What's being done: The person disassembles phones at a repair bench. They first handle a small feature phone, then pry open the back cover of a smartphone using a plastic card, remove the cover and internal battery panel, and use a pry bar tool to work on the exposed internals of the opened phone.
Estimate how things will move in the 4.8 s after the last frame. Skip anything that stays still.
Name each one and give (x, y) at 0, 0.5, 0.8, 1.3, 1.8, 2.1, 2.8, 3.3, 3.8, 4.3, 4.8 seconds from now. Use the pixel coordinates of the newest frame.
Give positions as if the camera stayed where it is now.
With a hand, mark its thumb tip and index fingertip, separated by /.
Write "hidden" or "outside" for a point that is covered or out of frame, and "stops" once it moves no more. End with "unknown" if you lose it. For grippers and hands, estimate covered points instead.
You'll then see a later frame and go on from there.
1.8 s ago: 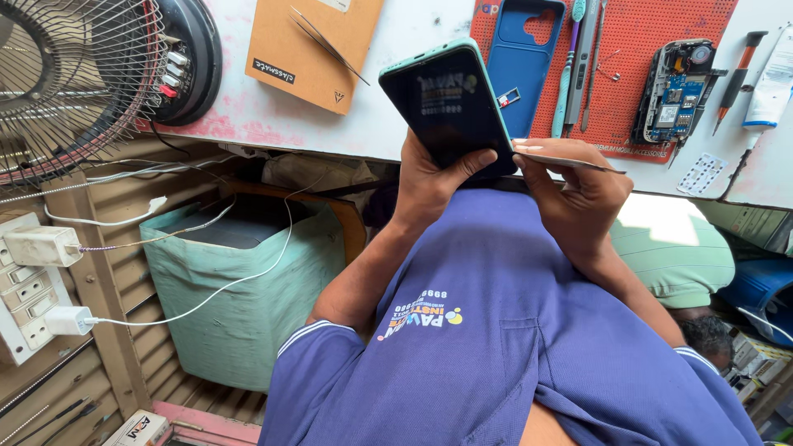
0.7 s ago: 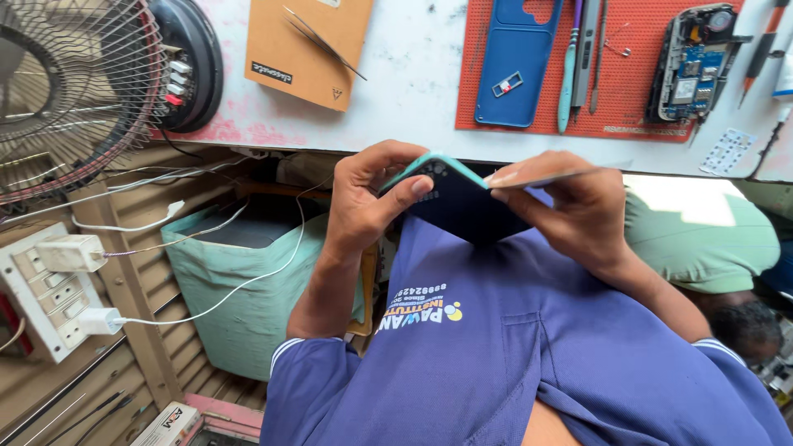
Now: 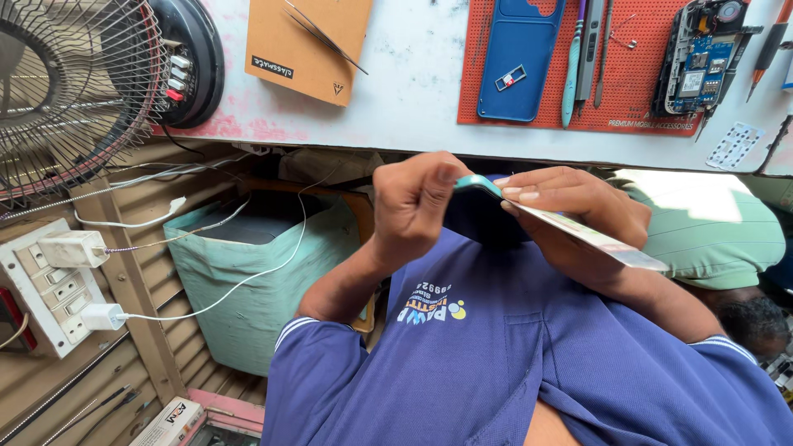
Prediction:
smartphone with black screen: (477, 208) (512, 216) (505, 213) (519, 213) (565, 225) (571, 220) (599, 212) (609, 201) (613, 198) (620, 195) (643, 182)
teal phone back cover: (478, 185) (525, 203) (506, 197) (522, 208) (568, 221) (573, 216) (601, 206) (613, 192) (617, 189) (627, 185) (650, 174)
flat metal pry tool: (585, 235) (651, 200) (686, 236) (706, 285) (652, 334) (702, 329) (692, 313) (733, 293) (745, 272) (767, 267) (697, 266)
left hand: (452, 161)/(468, 181) (500, 180)/(503, 187) (510, 209)/(512, 193) (553, 232)/(550, 200) (597, 241)/(586, 216) (600, 236)/(593, 211) (612, 239)/(638, 195) (615, 223)/(637, 182) (630, 222)/(651, 172) (645, 213)/(662, 176) (661, 200)/(677, 162)
right hand: (510, 209)/(526, 198) (549, 198)/(571, 178) (558, 212)/(572, 199) (580, 218)/(590, 203) (636, 259)/(622, 233) (648, 253)/(634, 219) (667, 237)/(654, 211) (655, 224)/(660, 195) (651, 225)/(652, 183) (669, 228)/(670, 174) (686, 180)/(676, 166)

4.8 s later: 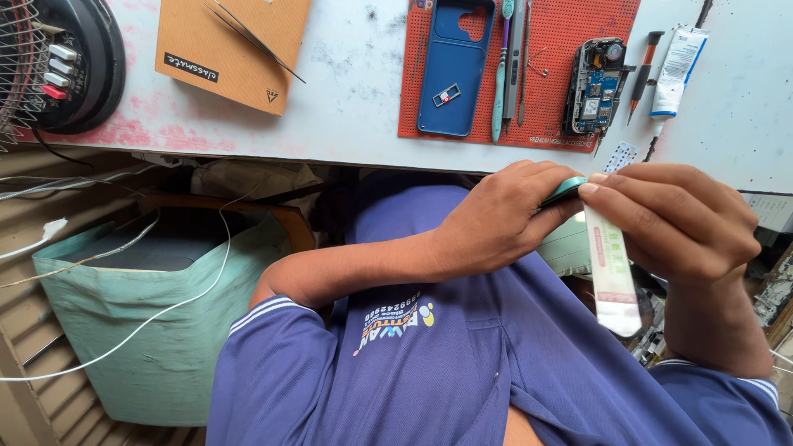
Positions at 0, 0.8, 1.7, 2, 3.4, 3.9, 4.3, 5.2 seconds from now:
smartphone with black screen: (560, 195) (499, 242) (498, 236) (502, 242) (441, 211) (439, 215) (446, 222) (457, 218)
teal phone back cover: (565, 187) (500, 236) (499, 231) (503, 237) (440, 201) (438, 205) (456, 200) (464, 180)
flat metal pry tool: (610, 266) (546, 291) (550, 281) (525, 296) (515, 260) (530, 249) (586, 221) (598, 227)
left hand: (576, 209)/(585, 177) (486, 251)/(476, 249) (489, 247)/(480, 245) (487, 253)/(477, 252) (422, 221)/(419, 199) (438, 236)/(441, 203) (432, 209)/(435, 168) (455, 212)/(453, 179)
right hand: (595, 192)/(588, 181) (521, 260)/(523, 238) (513, 244)/(524, 229) (519, 246)/(516, 236) (505, 224)/(509, 215) (496, 238)/(498, 219) (493, 216)/(500, 200) (494, 207)/(511, 191)

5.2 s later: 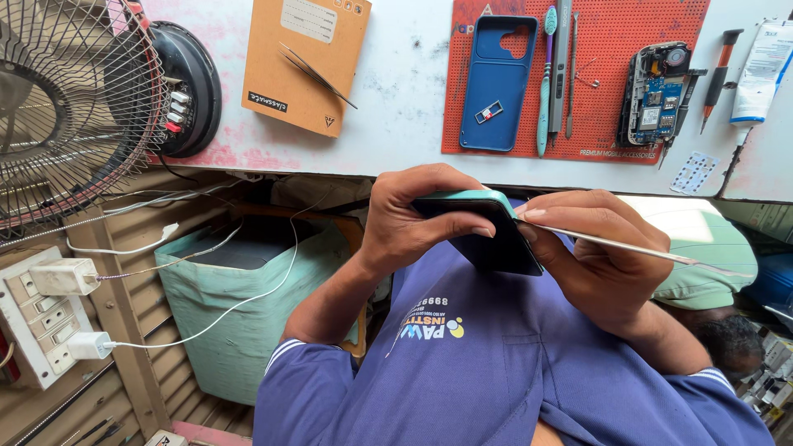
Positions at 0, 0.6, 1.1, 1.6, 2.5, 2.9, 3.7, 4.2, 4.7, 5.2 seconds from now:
smartphone with black screen: (486, 235) (489, 224) (503, 228) (538, 222) (524, 223) (524, 228) (528, 238) (534, 254) (543, 261) (510, 266)
teal phone back cover: (493, 198) (489, 210) (503, 218) (539, 205) (527, 204) (536, 208) (538, 232) (539, 248) (546, 257) (512, 263)
flat metal pry tool: (638, 250) (621, 282) (646, 292) (714, 260) (670, 250) (658, 254) (670, 272) (615, 312) (616, 322) (635, 314)
left hand: (484, 230)/(483, 197) (506, 236)/(500, 205) (529, 245)/(530, 214) (550, 246)/(554, 209) (543, 247)/(538, 220) (559, 246)/(547, 216) (559, 252)/(553, 237) (548, 267)/(523, 258) (547, 275)/(522, 270) (526, 283)/(527, 254)
right hand: (525, 226)/(539, 210) (529, 220)/(537, 208) (562, 251)/(553, 220) (595, 220)/(602, 197) (564, 224)/(577, 210) (573, 226)/(576, 212) (578, 243)/(580, 224) (577, 273)/(556, 243) (587, 275)/(564, 253) (601, 288)/(567, 254)

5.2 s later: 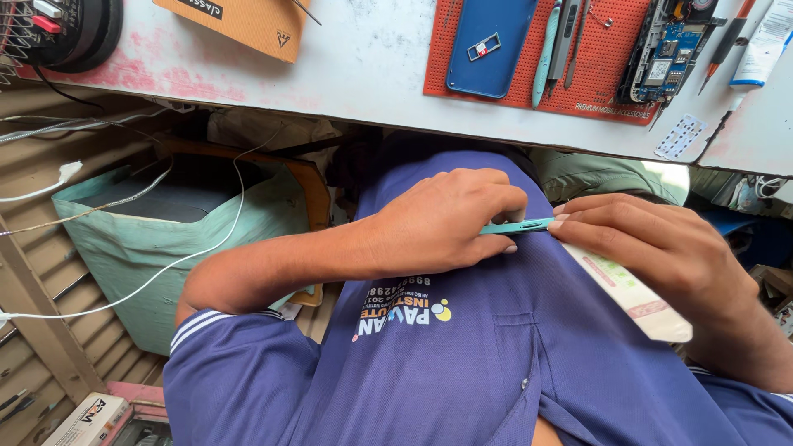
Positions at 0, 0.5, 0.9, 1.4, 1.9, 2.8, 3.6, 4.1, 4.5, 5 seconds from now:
smartphone with black screen: (496, 230) (498, 234) (474, 202) (463, 200) (467, 197) (507, 200) (531, 225) (505, 184) (474, 135) (515, 163)
teal phone back cover: (498, 228) (500, 231) (474, 190) (461, 190) (464, 185) (512, 191) (541, 220) (525, 176) (483, 135) (531, 165)
flat metal pry tool: (623, 287) (583, 300) (632, 243) (566, 284) (576, 272) (721, 323) (764, 389) (703, 35) (628, 3) (628, 3)
left hand: (512, 250)/(514, 218) (498, 260)/(516, 229) (454, 209)/(461, 179) (465, 213)/(470, 177) (489, 217)/(475, 165) (527, 224)/(534, 197) (563, 255)/(576, 222) (481, 119)/(489, 85) (454, 19)/(482, 17) (555, 81)/(548, 50)
right hand: (589, 258)/(560, 221) (567, 253)/(541, 229) (545, 209)/(546, 198) (518, 225)/(515, 202) (506, 208)/(509, 193) (559, 216)/(588, 207) (600, 239)/(612, 225) (619, 58)/(625, 50) (594, 61)/(625, 37) (586, 76)/(572, 57)

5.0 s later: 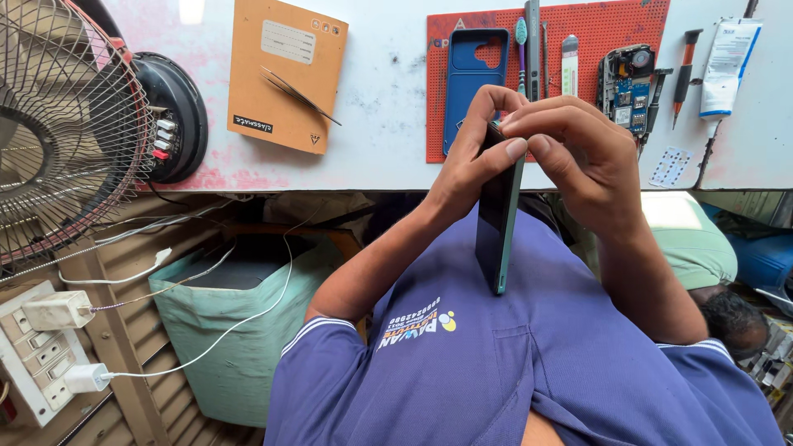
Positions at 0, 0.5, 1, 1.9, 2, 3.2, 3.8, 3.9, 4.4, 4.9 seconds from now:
smartphone with black screen: (498, 211) (495, 220) (491, 228) (487, 232) (486, 232) (442, 166) (431, 174) (428, 173) (414, 166) (410, 165)
teal phone back cover: (512, 211) (506, 223) (504, 230) (504, 234) (503, 234) (454, 157) (465, 149) (469, 146) (459, 143) (465, 135)
left hand: (516, 144)/(512, 121) (511, 154)/(502, 139) (504, 165)/(503, 149) (494, 193)/(492, 155) (491, 193)/(488, 155) (428, 143)/(399, 97) (412, 155)/(396, 102) (407, 157)/(393, 97) (362, 130)/(387, 82) (366, 134)/(383, 82)
right hand: (532, 139)/(520, 126) (516, 166)/(520, 144) (512, 175)/(517, 157) (511, 183)/(501, 165) (511, 181)/(501, 163) (492, 225)/(481, 171) (509, 222)/(483, 181) (518, 219)/(483, 179) (492, 221)/(469, 176) (515, 209)/(475, 173)

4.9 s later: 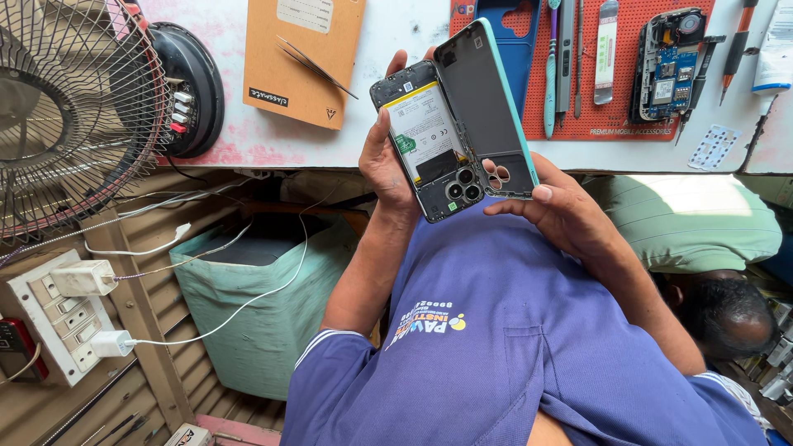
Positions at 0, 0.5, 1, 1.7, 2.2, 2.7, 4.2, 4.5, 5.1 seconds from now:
smartphone with black screen: (428, 141) (438, 121) (434, 94) (429, 108) (446, 109) (435, 108) (436, 114) (445, 98) (445, 90)
teal phone back cover: (487, 110) (506, 74) (486, 33) (412, 11) (421, 24) (401, 41) (367, 73) stops
left hand: (383, 108)/(402, 52) (413, 95)/(402, 41) (375, 65)/(394, 26) (373, 117)/(363, 89) (392, 131)/(386, 104) (395, 149)/(383, 132) (443, 166)/(410, 137) (460, 158)/(416, 118) (461, 147)/(432, 122)
right hand: (538, 189)/(497, 152) (516, 162)/(511, 119) (520, 81)/(495, 77) (468, 11)/(464, 33) outside (451, 10)/outside (402, 62)/(405, 60) (474, 25)/(470, 20) (498, 128)/(499, 115)

